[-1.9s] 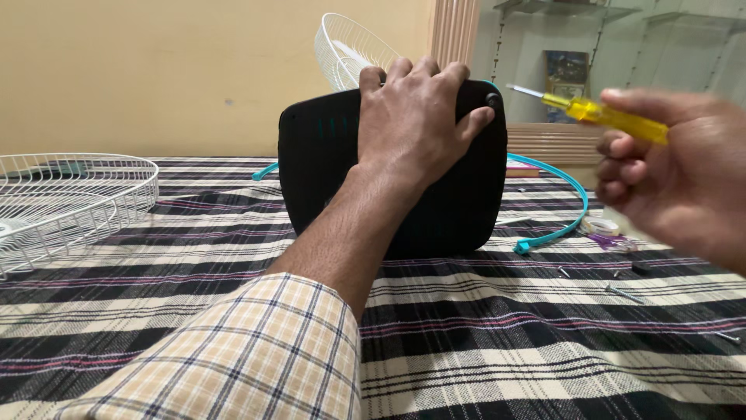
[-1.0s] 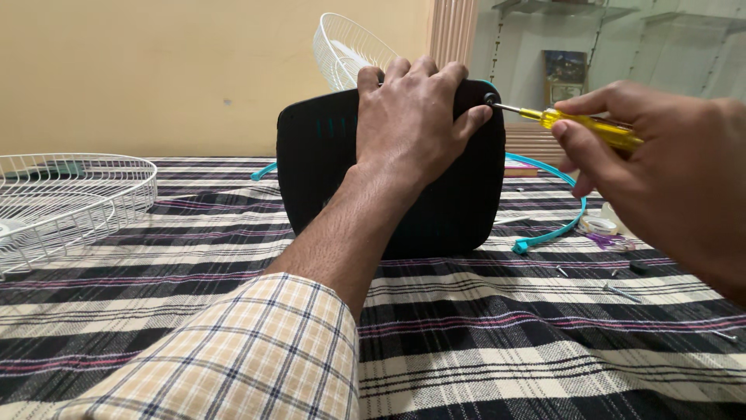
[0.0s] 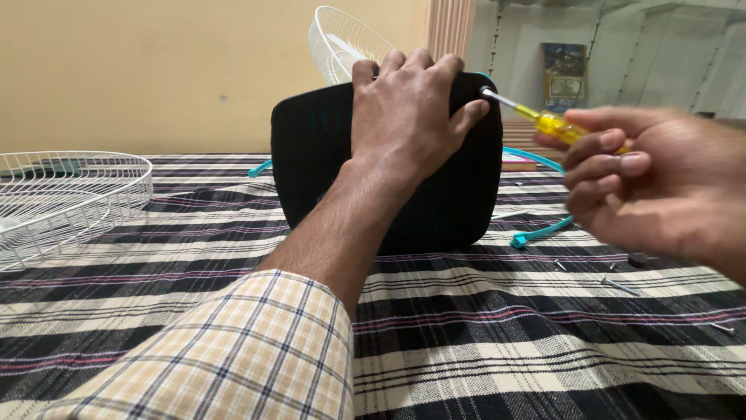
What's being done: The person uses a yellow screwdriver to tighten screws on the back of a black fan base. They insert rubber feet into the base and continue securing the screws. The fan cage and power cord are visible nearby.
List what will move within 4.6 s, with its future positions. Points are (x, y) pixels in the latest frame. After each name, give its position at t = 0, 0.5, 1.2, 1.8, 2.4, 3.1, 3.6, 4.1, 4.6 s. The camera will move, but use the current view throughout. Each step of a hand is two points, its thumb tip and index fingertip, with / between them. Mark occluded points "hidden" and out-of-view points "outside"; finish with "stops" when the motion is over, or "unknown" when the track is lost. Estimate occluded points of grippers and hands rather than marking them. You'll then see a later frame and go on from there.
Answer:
yellow screwdriver: (559, 127) (563, 117) (560, 119) (536, 132) (576, 114) (560, 122) (537, 119) (545, 134) (561, 118)
right hand: (581, 114)/(554, 139) (558, 127)/(555, 105) (548, 119)/(553, 111) (575, 131)/(532, 143) (573, 117)/(567, 95) (549, 131)/(545, 104) (545, 117)/(543, 121) (573, 129)/(549, 144) (552, 121)/(550, 102)

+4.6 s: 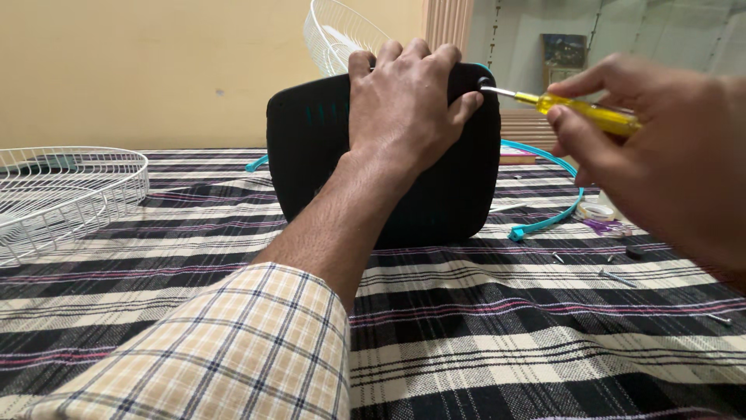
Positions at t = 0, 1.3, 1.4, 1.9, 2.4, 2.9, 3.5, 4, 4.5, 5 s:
yellow screwdriver: (565, 107) (535, 111) (539, 114) (563, 112) (565, 107) (554, 108) (540, 110) (584, 104) (566, 105) (560, 107)
right hand: (557, 110)/(554, 91) (550, 105)/(553, 120) (557, 99)/(547, 125) (590, 96)/(555, 115) (555, 106)/(550, 89) (544, 114)/(551, 94) (557, 99)/(552, 118) (608, 89)/(570, 109) (561, 108)/(566, 90) (552, 114)/(564, 93)

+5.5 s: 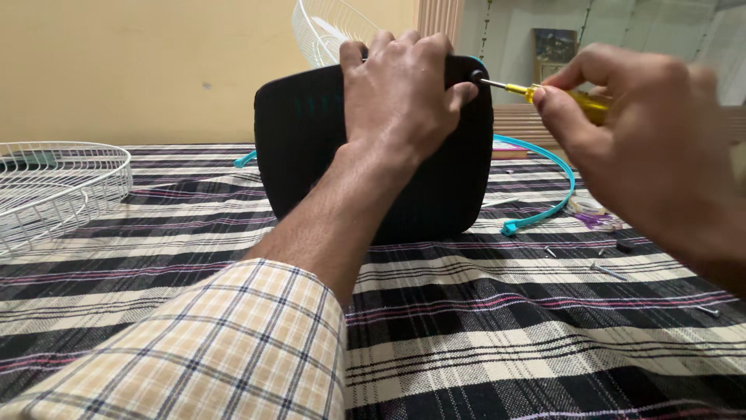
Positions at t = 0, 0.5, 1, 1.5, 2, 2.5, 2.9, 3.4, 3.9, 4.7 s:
yellow screwdriver: (547, 96) (510, 111) (548, 106) (560, 103) (551, 105) (532, 98) (522, 109) (580, 93) (563, 94) (554, 97)
right hand: (539, 92)/(550, 91) (519, 103)/(519, 128) (573, 90)/(537, 106) (549, 107)/(549, 84) (537, 110)/(538, 88) (537, 99)/(533, 89) (538, 97)/(505, 122) (589, 76)/(548, 100) (552, 109)/(546, 86) (542, 102)/(537, 79)

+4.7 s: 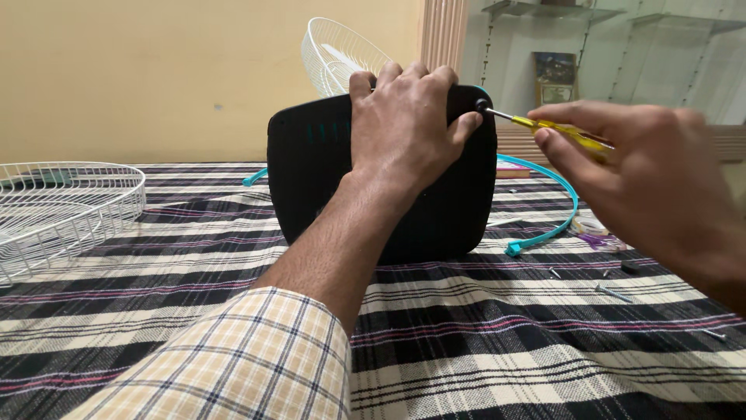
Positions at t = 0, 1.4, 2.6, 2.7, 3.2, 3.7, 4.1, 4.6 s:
yellow screwdriver: (552, 128) (534, 144) (593, 209) (605, 224) (629, 222) (596, 242) (590, 254) (590, 254)
left hand: (476, 123)/(447, 87) (476, 124)/(445, 92) (508, 143)/(525, 95) (546, 183)/(558, 148) (554, 276)/(545, 256) (550, 278)/(539, 248) (551, 278)/(538, 249) (551, 273)/(543, 241)
right hand: (541, 133)/(536, 110) (553, 128)/(517, 150) (588, 202)/(581, 209) (587, 221)/(583, 215) (609, 236)/(609, 230) (564, 245)/(570, 238) (621, 211)/(620, 209) (634, 250)/(625, 237)

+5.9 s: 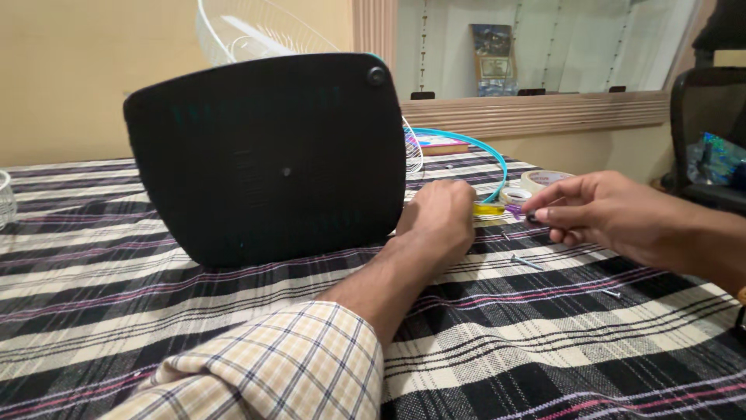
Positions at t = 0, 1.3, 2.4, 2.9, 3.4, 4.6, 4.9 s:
black rubber foot: (533, 217) (522, 211) (505, 193) (495, 196) (493, 196) (492, 187) (489, 188)
left hand: (461, 209)/(468, 201) (460, 238)/(462, 240) (489, 195)/(485, 199) (484, 199)/(479, 203) (483, 199)/(472, 202) (476, 185)/(477, 185) (474, 186)/(479, 182)
right hand: (537, 210)/(525, 216) (534, 204)/(524, 206) (515, 192)/(508, 190) (507, 194)/(503, 193) (503, 197)/(497, 194) (500, 191)/(490, 194) (498, 190)/(486, 196)

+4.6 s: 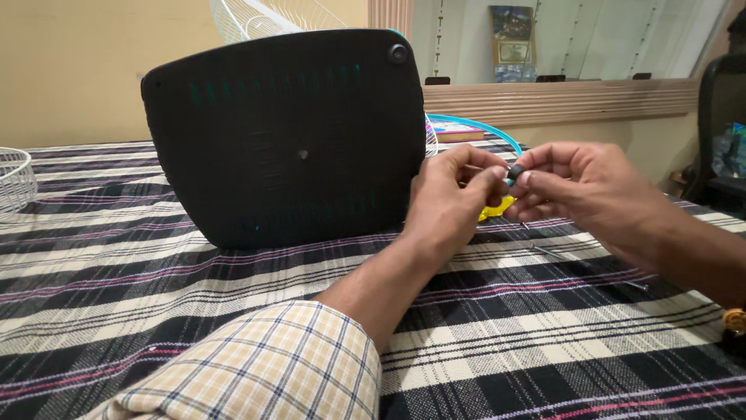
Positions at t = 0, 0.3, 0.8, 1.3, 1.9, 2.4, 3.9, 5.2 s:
black rubber foot: (515, 171) (512, 173) (507, 170) (515, 173) (520, 153) (489, 192) (408, 206) (400, 209)
left hand: (500, 168)/(501, 168) (498, 169)/(502, 166) (496, 165)/(491, 173) (502, 162)/(496, 171) (487, 165)/(480, 149) (361, 178)/(363, 153) (357, 220)/(353, 207) (364, 230)/(365, 211)
right hand: (525, 175)/(513, 178) (524, 174)/(509, 181) (528, 179)/(508, 163) (525, 175)/(509, 173) (526, 155)/(517, 165) (496, 193)/(496, 194) (409, 212)/(414, 211) (407, 208)/(428, 205)

